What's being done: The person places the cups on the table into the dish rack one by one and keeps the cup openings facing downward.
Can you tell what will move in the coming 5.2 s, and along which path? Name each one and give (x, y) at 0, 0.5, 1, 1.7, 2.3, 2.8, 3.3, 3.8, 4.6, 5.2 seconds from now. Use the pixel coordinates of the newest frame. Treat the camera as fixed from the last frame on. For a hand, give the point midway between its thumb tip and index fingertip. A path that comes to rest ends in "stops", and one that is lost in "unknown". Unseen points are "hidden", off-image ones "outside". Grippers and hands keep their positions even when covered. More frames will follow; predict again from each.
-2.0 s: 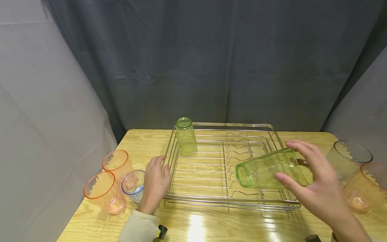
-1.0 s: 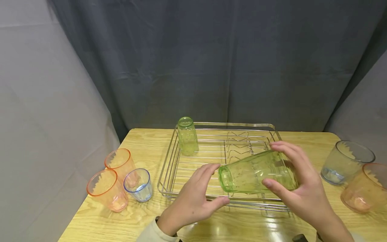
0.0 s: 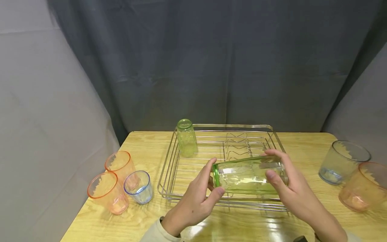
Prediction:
green plastic cup: (250, 175) (246, 180) (239, 183) (224, 178) (217, 178) (214, 182) (190, 166) (189, 160) (198, 150) (211, 140)
left hand: (226, 169) (225, 170) (226, 178) (211, 172) (206, 171) (202, 173) (180, 160) (180, 154) (197, 138) (214, 125)
right hand: (268, 158) (265, 162) (258, 164) (280, 163) (289, 163) (295, 165) (292, 166) (292, 163) stops

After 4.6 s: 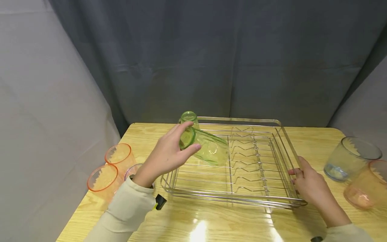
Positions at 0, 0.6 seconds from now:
green plastic cup: (204, 145) (219, 135)
left hand: (203, 133) (222, 119)

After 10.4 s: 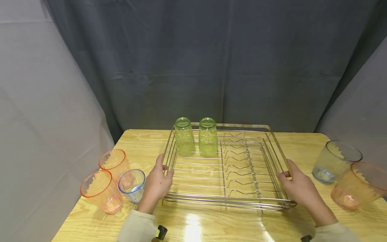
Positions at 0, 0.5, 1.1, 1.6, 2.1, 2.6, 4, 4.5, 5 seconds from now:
tall blue-gray plastic cup: (335, 162) (335, 162) (335, 162) (335, 163) (333, 163) (328, 161) (325, 162) (325, 152) (327, 146)
right hand: (286, 163) (306, 150) (347, 133) (345, 142) (340, 145) (334, 143) (328, 146) (326, 132) (335, 127)

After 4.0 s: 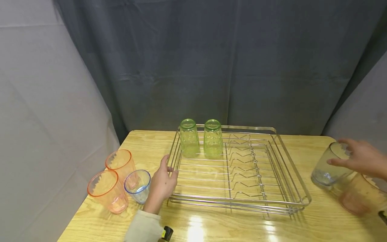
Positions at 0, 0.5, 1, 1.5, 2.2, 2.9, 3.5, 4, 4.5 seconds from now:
tall blue-gray plastic cup: (333, 165) (333, 155) (335, 148) (337, 149) (328, 153) (311, 162) (298, 167) (290, 170) (285, 175)
right hand: (336, 149) (335, 134) (344, 129) (352, 129) (342, 134) (326, 143) (313, 149) (305, 153) (301, 156)

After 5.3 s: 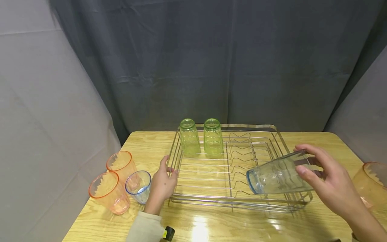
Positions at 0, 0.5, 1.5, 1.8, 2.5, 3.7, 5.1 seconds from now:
tall blue-gray plastic cup: (281, 175) (274, 175) (265, 176) (262, 176) (253, 178) (239, 185) (189, 172)
left hand: (179, 160) (179, 160) (180, 160) (200, 162) (233, 182) (230, 185) (180, 174)
right hand: (298, 156) (292, 157) (282, 157) (282, 155) (276, 154) (261, 161) (290, 158)

